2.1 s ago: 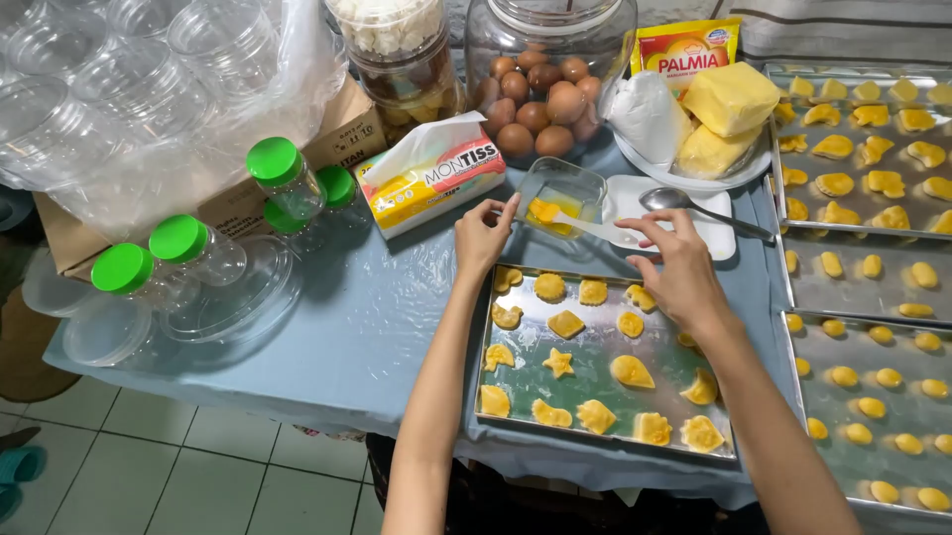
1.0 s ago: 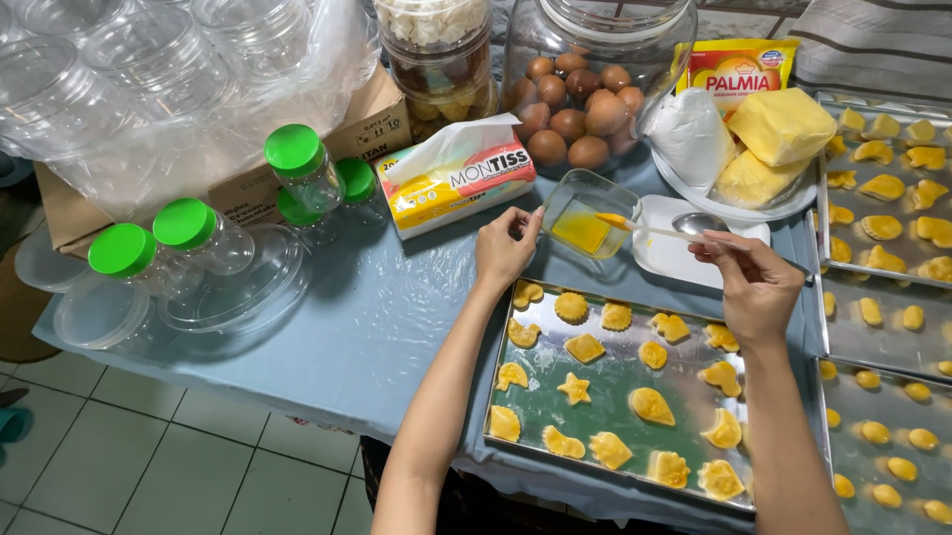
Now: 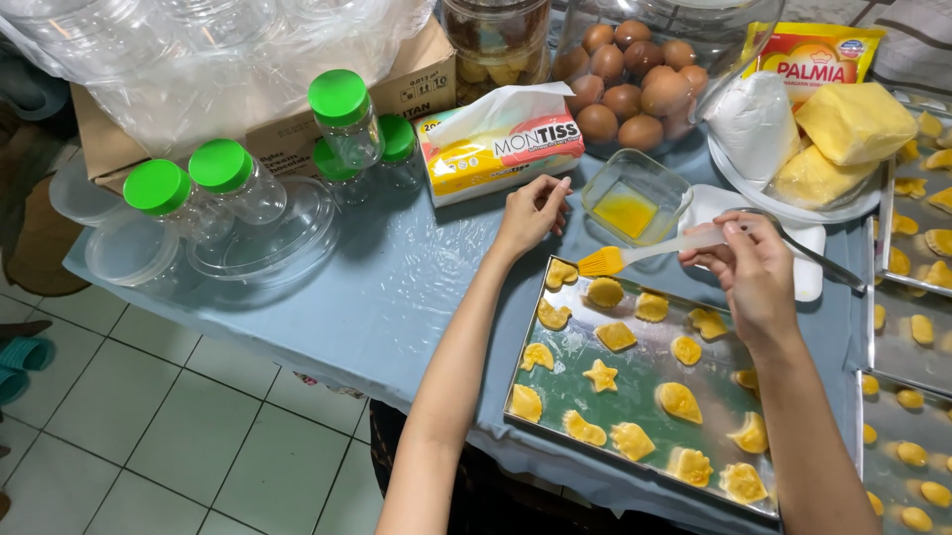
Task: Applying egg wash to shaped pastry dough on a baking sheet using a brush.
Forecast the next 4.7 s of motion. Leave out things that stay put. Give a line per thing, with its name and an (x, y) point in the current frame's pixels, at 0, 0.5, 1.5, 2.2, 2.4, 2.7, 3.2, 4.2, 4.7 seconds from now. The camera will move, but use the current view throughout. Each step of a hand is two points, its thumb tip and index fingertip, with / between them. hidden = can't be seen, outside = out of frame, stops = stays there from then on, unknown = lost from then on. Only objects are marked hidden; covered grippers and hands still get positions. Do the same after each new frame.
pastry brush with orange bristles and clear handle: (669, 247) (643, 252) (651, 248) (652, 256) (651, 258) (710, 236) (688, 266) (688, 265) (697, 269)
right hand: (729, 227)/(722, 224) (700, 237)/(692, 236) (705, 237)/(699, 235) (710, 240)/(702, 240) (706, 242)/(699, 241) (789, 237)/(783, 229) (757, 234)/(744, 236) stops

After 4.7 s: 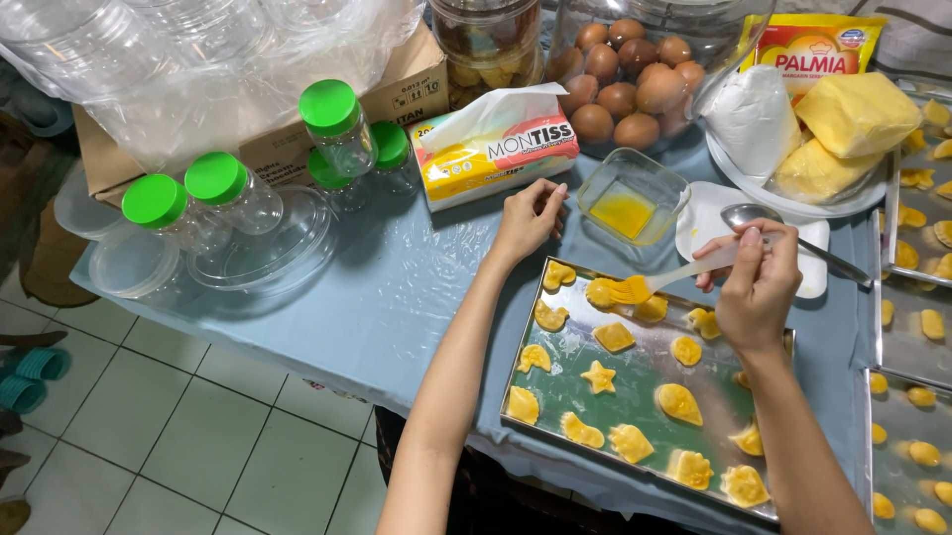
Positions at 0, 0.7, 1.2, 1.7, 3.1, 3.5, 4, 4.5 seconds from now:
pastry brush with orange bristles and clear handle: (693, 269) (680, 263) (695, 269) (709, 275) (693, 287) (691, 287) (703, 283) (709, 281)
right hand: (752, 233)/(742, 238) (741, 234)/(732, 239) (751, 238)/(739, 246) (777, 223)/(760, 236) (729, 256)/(715, 265) (729, 255)/(712, 261) (742, 255)/(724, 259) (765, 254)/(740, 257)

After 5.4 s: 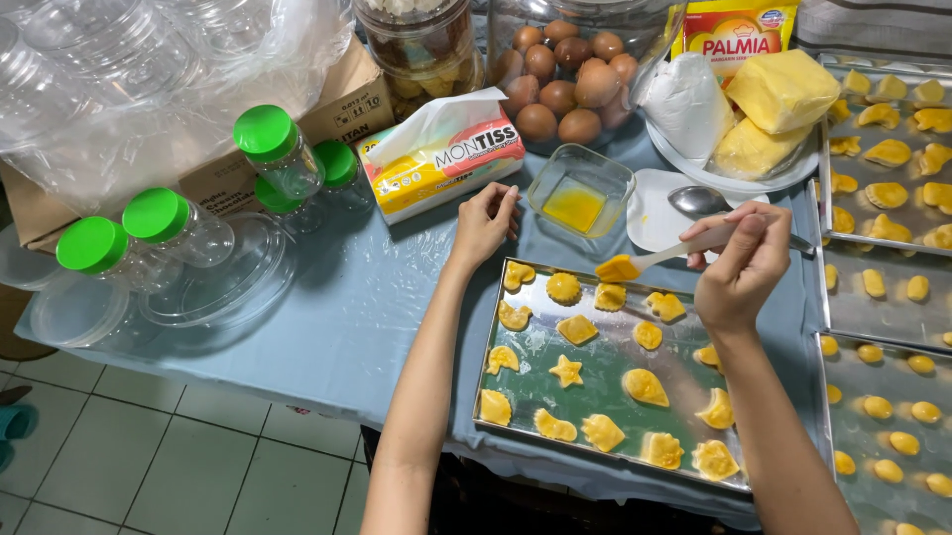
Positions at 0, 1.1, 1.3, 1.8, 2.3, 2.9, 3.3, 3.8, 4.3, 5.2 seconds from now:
pastry brush with orange bristles and clear handle: (678, 250) (709, 215) (723, 240) (683, 243) (662, 257) (672, 252) (629, 215) (646, 204) (666, 214) (719, 257)
right hand: (756, 215)/(733, 223) (777, 188)/(776, 197) (774, 190)/(772, 201) (712, 202)/(710, 210) (691, 213)/(687, 215) (706, 213)/(703, 214) (669, 223)/(661, 223) (686, 216)/(674, 215) (721, 208)/(706, 210) (781, 193)/(755, 208)

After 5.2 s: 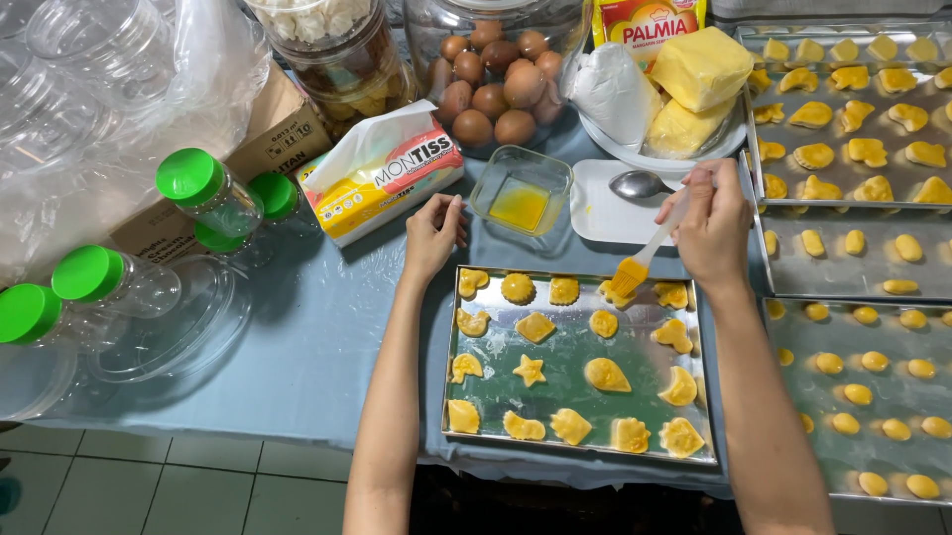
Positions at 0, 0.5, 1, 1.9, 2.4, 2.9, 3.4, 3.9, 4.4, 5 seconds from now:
pastry brush with orange bristles and clear handle: (659, 236) (647, 239) (659, 240) (665, 230) (661, 235) (659, 235) (558, 210) (598, 197) (620, 192) (652, 237)
right hand: (705, 167)/(686, 184) (692, 172)/(674, 191) (699, 167)/(680, 187) (705, 167)/(690, 185) (706, 165)/(688, 185) (716, 165)/(695, 180) (594, 217)/(582, 218) (631, 202)/(625, 199) (650, 182)/(669, 184) (681, 183)/(678, 186)

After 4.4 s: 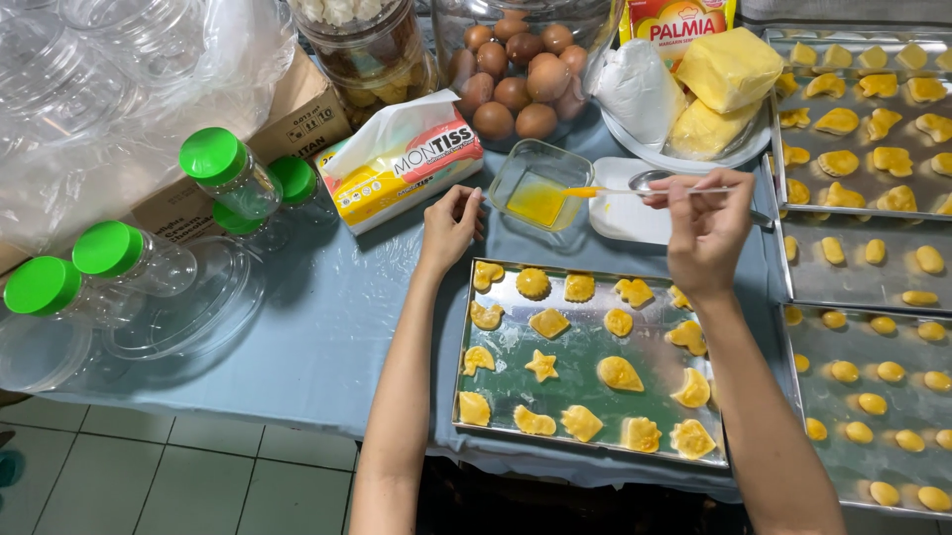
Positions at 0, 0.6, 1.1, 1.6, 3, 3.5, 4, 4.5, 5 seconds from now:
pastry brush with orange bristles and clear handle: (646, 192) (672, 239) (677, 239) (697, 236) (622, 198) (727, 221) (762, 257) (767, 253) (747, 254)
right hand: (677, 182)/(696, 185) (705, 185)/(702, 188) (713, 181)/(708, 189) (732, 173)/(726, 186) (660, 199)/(656, 200) (798, 182)/(782, 190) (829, 209)/(809, 217) (834, 215)/(813, 223) (812, 218)/(792, 228)

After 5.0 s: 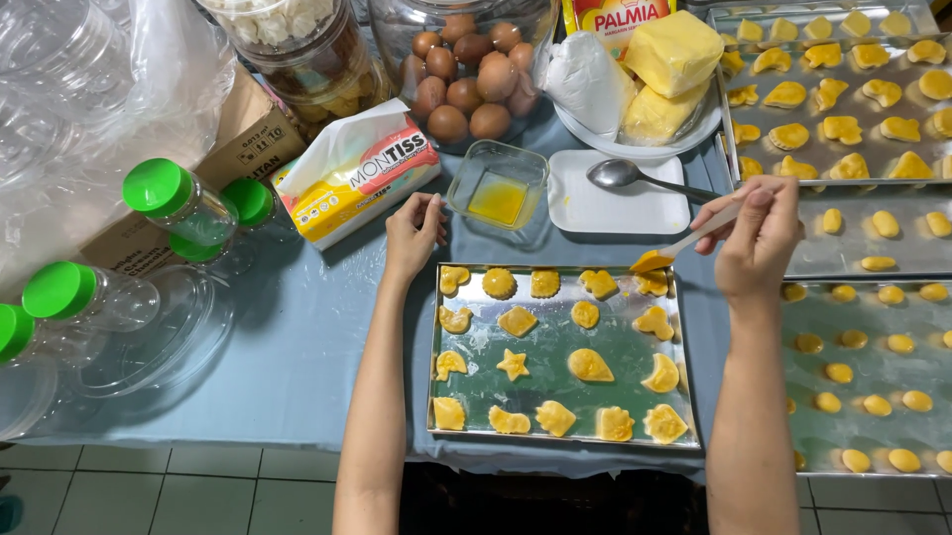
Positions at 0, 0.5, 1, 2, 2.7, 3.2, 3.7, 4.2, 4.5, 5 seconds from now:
pastry brush with orange bristles and clear handle: (702, 232) (696, 237) (714, 238) (693, 247) (686, 204) (546, 206) (582, 197) (509, 285) stops
right hand: (760, 190)/(742, 202) (744, 194)/(728, 206) (765, 195)/(745, 205) (728, 199)/(708, 211) (735, 177)/(751, 185) (581, 209)/(583, 212) (617, 200)/(623, 199) (553, 269)/(562, 266) (548, 274)/(562, 275) (543, 273)/(554, 269)

